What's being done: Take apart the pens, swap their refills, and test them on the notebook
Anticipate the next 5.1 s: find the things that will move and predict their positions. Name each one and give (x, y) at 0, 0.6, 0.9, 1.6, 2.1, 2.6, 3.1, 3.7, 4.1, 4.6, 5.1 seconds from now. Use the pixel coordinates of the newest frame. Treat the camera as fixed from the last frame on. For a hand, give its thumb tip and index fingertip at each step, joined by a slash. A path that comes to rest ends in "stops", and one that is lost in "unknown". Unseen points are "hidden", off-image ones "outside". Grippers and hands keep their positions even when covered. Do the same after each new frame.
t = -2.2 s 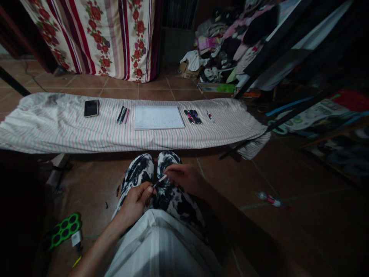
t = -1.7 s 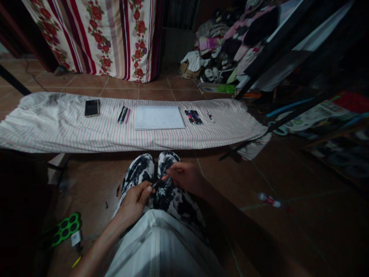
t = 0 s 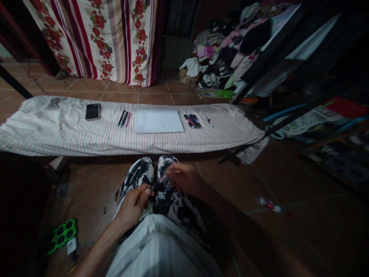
black pen: (154, 187) (153, 180) (153, 179) (151, 183) (152, 183) (155, 179) (155, 179) (153, 175) (153, 173) (155, 171) (151, 181)
rose-gold pen clip: (163, 178) (163, 171) (164, 169) (160, 175) (162, 175) (162, 171) (169, 163) hidden hidden hidden hidden
left hand: (150, 189)/(152, 198) (150, 183)/(151, 191) (151, 183)/(155, 182) (158, 181)/(160, 178) (158, 181)/(161, 179) (157, 179)/(158, 182) (157, 178)/(159, 180) (157, 175)/(161, 166) (157, 173)/(159, 161) (157, 172)/(159, 167) (158, 168)/(162, 173)
right hand: (166, 173)/(166, 177) (168, 169)/(163, 166) (169, 166)/(167, 164) (164, 171)/(164, 171) (167, 170)/(166, 169) (166, 167)/(167, 166) (174, 156)/(173, 155) (162, 160)/(157, 157) (157, 163)/(154, 163) (157, 162)/(157, 163) (158, 160)/(160, 162)

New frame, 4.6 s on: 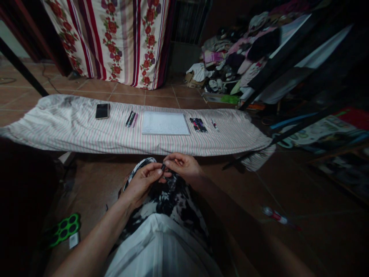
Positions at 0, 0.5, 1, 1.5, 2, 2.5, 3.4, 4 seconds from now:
black pen: (162, 170) (159, 180) (158, 177) (161, 166) (161, 169) (160, 171) (161, 171) (165, 169)
left hand: (165, 171)/(166, 167) (166, 167)/(169, 173) (165, 164)/(168, 169) (163, 167)/(166, 164) (164, 169)/(167, 168) (163, 168)/(167, 175) (169, 155)/(174, 166) (174, 151)/(176, 160)
right hand: (165, 161)/(164, 163) (166, 160)/(167, 162) (168, 158)/(165, 159) (167, 160)/(162, 159) (169, 159)/(168, 158) (167, 164)/(165, 165) (167, 157)/(163, 152) (168, 154)/(165, 148)

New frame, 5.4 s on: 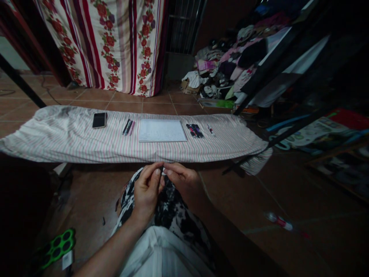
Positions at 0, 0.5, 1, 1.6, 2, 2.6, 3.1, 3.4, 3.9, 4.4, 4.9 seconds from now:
rose-gold pen clip: hidden hidden (171, 162) (167, 166) (165, 166) (164, 166) (163, 165) (164, 164) (163, 165) (162, 166) (164, 161)
left hand: (161, 171)/(162, 164) (162, 171)/(160, 168) (156, 169)/(154, 166) (163, 174)/(161, 172) (161, 174)/(159, 171) (160, 175)/(157, 172) (160, 175)/(157, 172) stops
right hand: (167, 171)/(160, 166) (170, 170)/(163, 163) (172, 165)/(171, 158) (169, 162)/(169, 158) (169, 163)/(169, 159) (168, 163)/(167, 159) (165, 166)/(168, 157) (165, 168)/(168, 162) (166, 165)/(168, 159) (166, 162)/(169, 157) (168, 159)/(168, 156)

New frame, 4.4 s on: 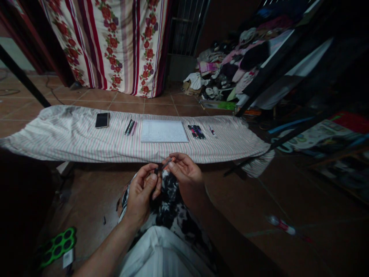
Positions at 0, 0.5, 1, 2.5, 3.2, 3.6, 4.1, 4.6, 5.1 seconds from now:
black pen: (156, 177) (158, 177) (157, 176) (160, 182) (158, 187) (160, 189) (156, 179) (153, 186) (156, 184)
rose-gold pen clip: (165, 165) (167, 161) (166, 162) (169, 173) (167, 176) (166, 180) (161, 168) stops
left hand: (158, 174)/(157, 167) (161, 176)/(159, 169) (160, 174)/(160, 168) (163, 183)/(163, 176) (162, 187)/(164, 179) (162, 191)/(164, 183) (159, 179)/(157, 165) (162, 177)/(164, 166) (162, 174)/(162, 162)
right hand: (169, 162)/(171, 157) (171, 159)/(171, 156) (170, 161)/(171, 157) (169, 172)/(169, 170) (167, 176)/(167, 174) (165, 179)/(165, 178) (160, 170)/(160, 168) (160, 165)/(165, 170) (158, 159)/(165, 168)

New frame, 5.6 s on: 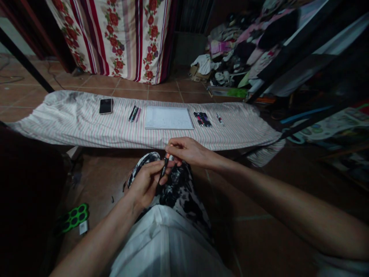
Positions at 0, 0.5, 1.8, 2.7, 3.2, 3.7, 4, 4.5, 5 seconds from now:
black pen: (163, 172) (164, 182) (164, 166) (165, 172) (158, 169) (164, 177) (165, 176) (156, 176) (161, 186)
rose-gold pen clip: (168, 155) (168, 158) (167, 157) (170, 163) (163, 157) (168, 168) (170, 168) (162, 164) (171, 167)
left hand: (167, 162)/(173, 162) (170, 169)/(174, 167) (168, 166)/(171, 158) (169, 172)/(173, 162) (162, 168)/(169, 164) (168, 176)/(171, 166) (170, 176)/(168, 163) (161, 170)/(169, 165) (171, 175)/(178, 171)
right hand: (165, 149)/(168, 157) (165, 149)/(171, 158) (167, 150)/(168, 156) (166, 153)/(178, 165) (165, 153)/(159, 151) (167, 160)/(171, 168) (163, 156)/(173, 168) (166, 160)/(160, 161) (171, 158)/(162, 158)

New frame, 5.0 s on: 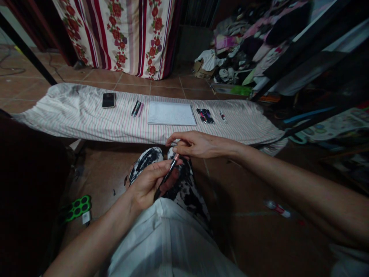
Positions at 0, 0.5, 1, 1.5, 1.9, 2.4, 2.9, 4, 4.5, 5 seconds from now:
black pen: (166, 177) (165, 174) (161, 164) (170, 167) (163, 162) (165, 159) (164, 156) (162, 150) (155, 140) (159, 139)
rose-gold pen clip: (175, 159) (172, 152) (166, 144) (170, 148) (165, 145) (167, 143) (167, 141) (156, 132) (150, 125) (153, 122)
left hand: (176, 166)/(182, 163) (173, 161)/(177, 159) (164, 151)/(170, 146) (177, 154)/(175, 152) (169, 150)/(171, 149) (169, 148)/(174, 148) (170, 159)/(173, 159) (166, 148)/(170, 148) (153, 137)/(156, 131) (165, 138)/(167, 138)
right hand: (176, 151)/(166, 150) (166, 145)/(172, 152) (166, 136)/(166, 139) (165, 139)/(172, 145) (161, 133)/(167, 144) (164, 133)/(161, 132) (161, 145)/(159, 143) (179, 140)/(177, 129) (178, 148)/(174, 147) (170, 152)/(167, 151)

